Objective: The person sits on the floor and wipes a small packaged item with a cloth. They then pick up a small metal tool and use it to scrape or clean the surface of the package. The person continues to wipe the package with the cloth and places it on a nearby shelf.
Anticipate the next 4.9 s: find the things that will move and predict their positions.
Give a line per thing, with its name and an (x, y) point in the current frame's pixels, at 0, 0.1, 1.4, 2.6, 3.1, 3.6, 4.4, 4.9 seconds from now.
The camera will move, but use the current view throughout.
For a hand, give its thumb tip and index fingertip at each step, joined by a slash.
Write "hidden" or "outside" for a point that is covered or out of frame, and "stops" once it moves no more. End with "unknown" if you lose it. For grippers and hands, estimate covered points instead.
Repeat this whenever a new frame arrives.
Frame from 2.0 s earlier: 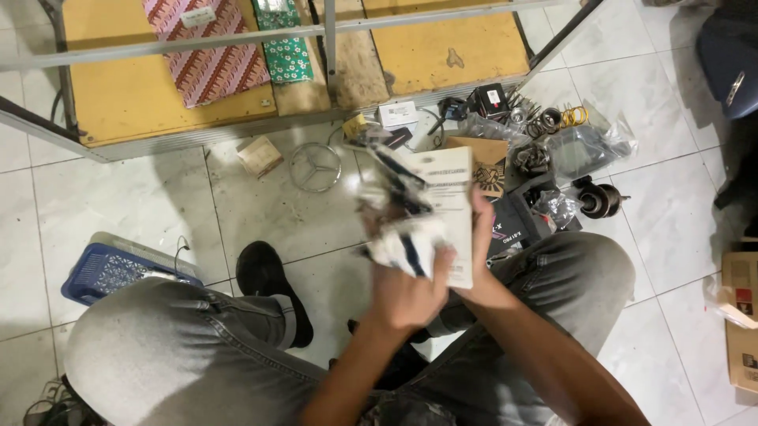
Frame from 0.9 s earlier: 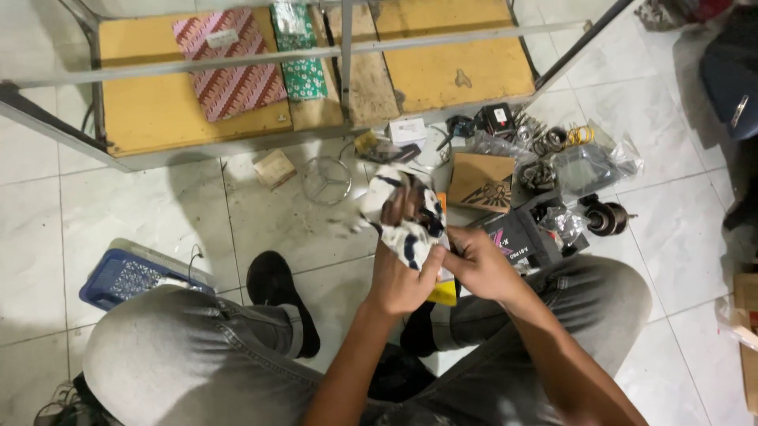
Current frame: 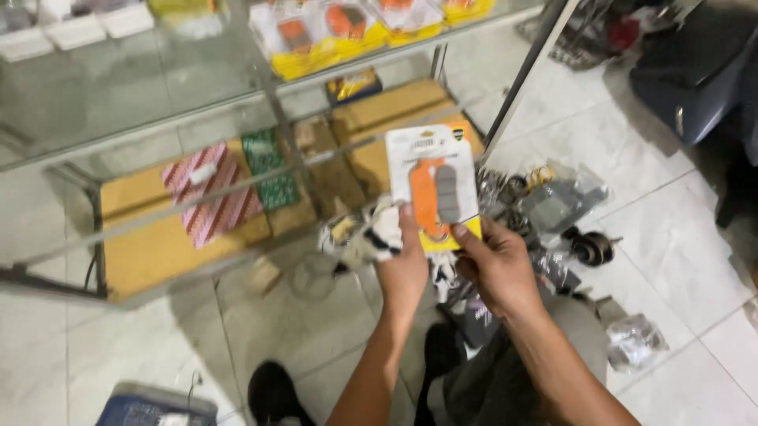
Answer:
white cloth with dark stripes: (377, 231) (417, 157) (452, 114) (371, 301) (437, 244) (433, 243) (399, 210) (373, 305)
packaged orange brake pads: (434, 187) (481, 113) hidden hidden hidden hidden hidden hidden
packaged orange brake pads: hidden hidden hidden (452, 227) (456, 234) (463, 242) (439, 204) (309, 288)
brown cardboard box with black print: (460, 243) (460, 243) (460, 243) (424, 241) (423, 249) stops
left hand: (412, 216)/(414, 214) (454, 140)/(459, 145) (435, 103)/(439, 114) (350, 294)/(366, 289) (423, 237)/(434, 235) (422, 235)/(430, 233) (445, 255)/(426, 203) (437, 387)/(418, 324)
right hand: (454, 229)/(444, 230) (501, 152)/(493, 157) unknown

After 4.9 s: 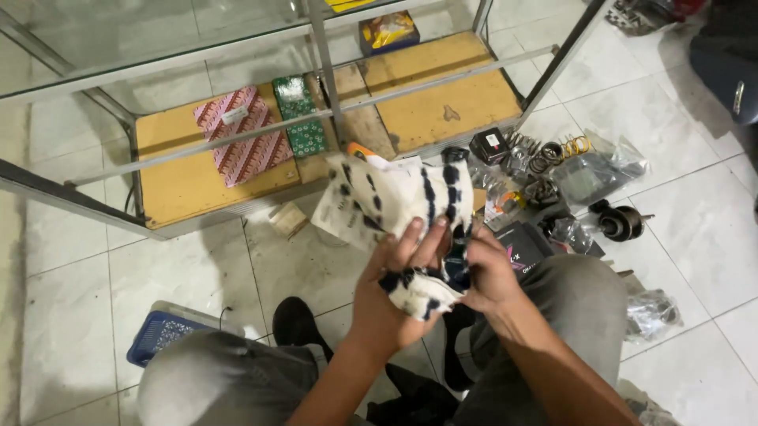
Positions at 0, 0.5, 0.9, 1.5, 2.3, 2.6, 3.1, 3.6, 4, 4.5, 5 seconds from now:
white cloth with dark stripes: (409, 219) (345, 228) (388, 239) (381, 256) (245, 258) (362, 250) (369, 264) (338, 257) (353, 268) (357, 278) (314, 267)
packaged orange brake pads: (355, 204) (398, 254) (346, 237) (413, 257) (387, 246) (407, 235) (418, 247) (407, 288) (404, 290) (427, 257) (409, 245)
left hand: (457, 289)/(447, 235) (388, 271)/(348, 222) (406, 310)/(398, 243) (399, 283)/(406, 272) (303, 265)/(308, 270) (382, 270)/(377, 261) (405, 296)/(382, 241) (398, 293)/(374, 235) (397, 301)/(382, 245) (395, 294)/(368, 236) (335, 287)/(320, 265)
right hand: (458, 243)/(441, 223) (429, 251)/(403, 252) (439, 254)/(423, 252) (430, 279)/(411, 253) (427, 267)/(414, 244) (436, 266)/(425, 244) (437, 265)/(425, 236) (426, 295)/(410, 275) (434, 287)/(418, 257) (461, 264)/(445, 245) (448, 256)/(439, 241)

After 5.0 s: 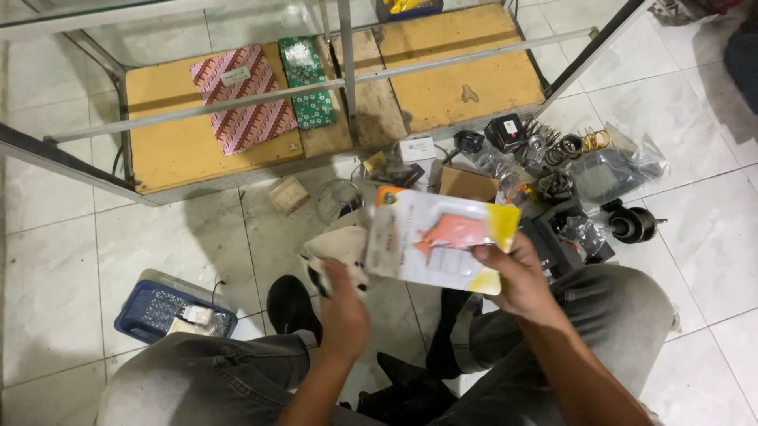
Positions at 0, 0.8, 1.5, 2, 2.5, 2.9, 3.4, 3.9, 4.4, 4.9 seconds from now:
white cloth with dark stripes: (335, 252) (370, 256) (329, 236) (400, 251) (402, 260) (417, 295) (423, 283) (429, 257) (419, 262) (462, 309)
packaged orange brake pads: (442, 240) (436, 272) (457, 216) (436, 279) (447, 279) (473, 311) (454, 326) (384, 256) (366, 271) (408, 264)
left hand: (357, 275)/(341, 249) (410, 275)/(379, 217) (256, 238)/(312, 214) (423, 295)/(403, 223) (438, 300)/(422, 238) (443, 329)/(456, 277) (455, 313)/(453, 265) (468, 312)/(461, 269) (449, 310)/(450, 259) (464, 342)/(479, 331)
right hand: (481, 257)/(473, 238) (470, 272)/(461, 255) (490, 230)/(481, 218) (455, 278)/(444, 269) (459, 279)/(448, 273) (499, 296)/(478, 281) (460, 301)/(453, 287) (475, 217)/(435, 224) (485, 220)/(429, 228) (481, 213)/(429, 231)

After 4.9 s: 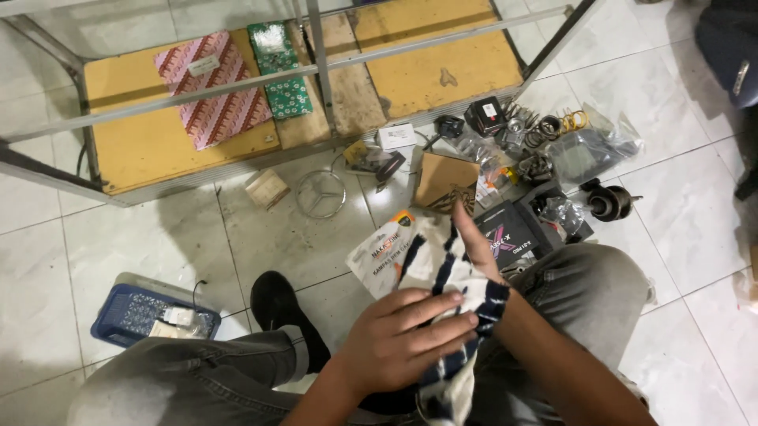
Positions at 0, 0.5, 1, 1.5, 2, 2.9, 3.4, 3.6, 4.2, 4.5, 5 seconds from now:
white cloth with dark stripes: (450, 308) (466, 280) (312, 251) (308, 276) (354, 270) (434, 296) (444, 296) (437, 281) (385, 258) (340, 250) (372, 266)
packaged orange brake pads: (393, 260) (444, 227) (418, 294) (437, 279) (429, 249) (465, 218) (471, 222) (464, 228) (417, 252) (415, 261) (408, 254)
left hand: (453, 342)/(467, 329) (455, 341)/(467, 317) (250, 253)/(287, 225) (333, 278)/(338, 266) (371, 262)/(380, 261) (453, 329)/(453, 280) (440, 316)/(439, 275) (426, 300)/(422, 247) (391, 269)/(367, 216) (312, 233)/(345, 231) (393, 296)/(396, 282)
right hand: (467, 205)/(414, 225) (512, 190)/(423, 193) (447, 221)/(378, 237) (474, 198)/(426, 223) (529, 215)/(439, 194) (512, 215)/(447, 188) (526, 211)/(449, 186) (522, 213)/(442, 188) (457, 220)/(414, 221) (437, 225)/(424, 231) (411, 228)/(405, 244)

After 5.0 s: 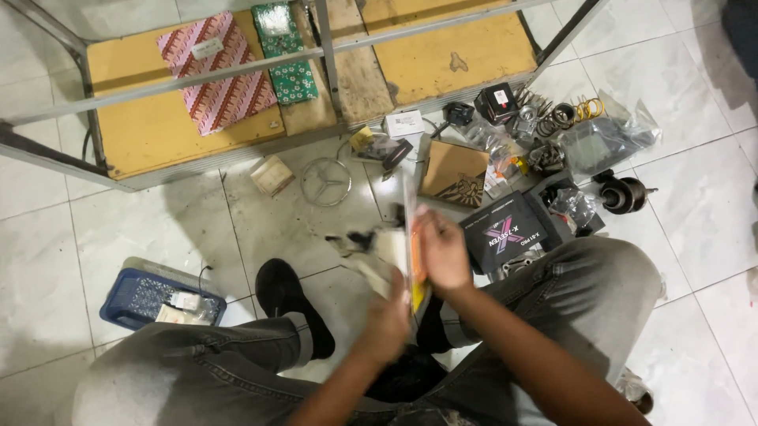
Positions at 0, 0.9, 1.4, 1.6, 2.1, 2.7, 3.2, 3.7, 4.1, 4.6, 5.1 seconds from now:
white cloth with dark stripes: (377, 254) (359, 262) (406, 241) (393, 233) (387, 232) (390, 229) (391, 230) (393, 228) (398, 229) (357, 247) (372, 245)
packaged orange brake pads: (413, 243) (399, 256) (344, 236) (332, 238) (327, 238) (330, 237) (333, 237) (335, 235) (339, 236) (388, 247) (404, 240)
small metal-handled brush tool: hidden hidden (481, 257) (437, 267) (424, 324) (427, 322) (426, 321) (443, 301) (445, 299) (457, 305) (473, 279)
left hand: (397, 285)/(401, 270) (383, 250)/(416, 237) (269, 244)/(342, 189) (264, 253)/(326, 192) (262, 266)/(322, 196) (263, 264)/(326, 193) (270, 266)/(331, 193) (272, 266)/(335, 195) (276, 265)/(338, 195) (354, 263)/(402, 230) (378, 257)/(413, 235)
right hand: (417, 217)/(411, 232) (432, 210)/(429, 213) (573, 195)/(504, 245) (484, 254)/(444, 265) (402, 315)/(413, 308) (404, 308)/(417, 305) (406, 302)/(423, 299) (413, 288)/(427, 287) (411, 291)/(426, 290) (429, 289)/(443, 285) (441, 270)/(454, 268)

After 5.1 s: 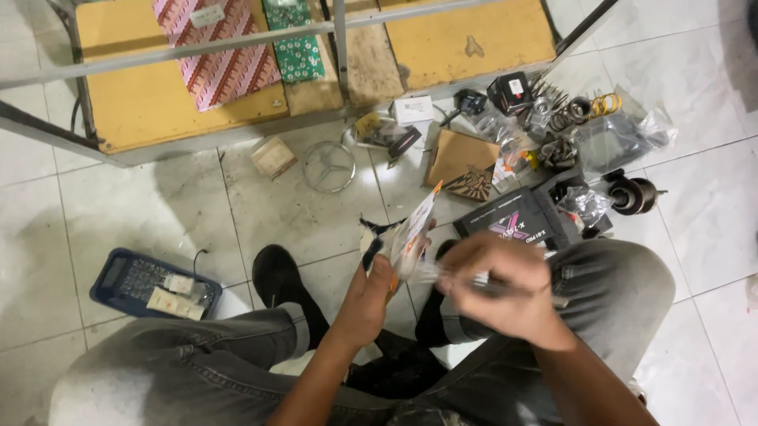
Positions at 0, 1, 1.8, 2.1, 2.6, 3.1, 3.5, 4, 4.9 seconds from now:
white cloth with dark stripes: (375, 240) (375, 244) (378, 236) (379, 233) (375, 234) (372, 236) (369, 236) (373, 231) (332, 216)
packaged orange brake pads: (410, 237) (408, 242) (401, 259) (411, 260) (397, 251) (396, 246) (407, 248) (410, 257) (374, 252)
small metal-handled brush tool: (483, 284) (479, 268) (484, 257) (499, 256) (496, 240) (479, 257) (443, 295) (470, 268) (398, 283)
left hand: (383, 254)/(419, 231) (385, 254)/(415, 244) (349, 238)/(421, 231) (371, 240)/(431, 247) (344, 229)/(418, 223) (346, 225)/(417, 217) (367, 235)/(423, 230) (367, 235)/(427, 239) (300, 220)/(352, 188)
right hand: (450, 272)/(464, 271) (450, 259)/(465, 259) (467, 258)/(478, 254) (474, 261)/(481, 256) (470, 255)/(474, 251) (437, 272)/(440, 267) (430, 287)/(434, 282) (443, 253)/(447, 247) (381, 289)/(384, 233)

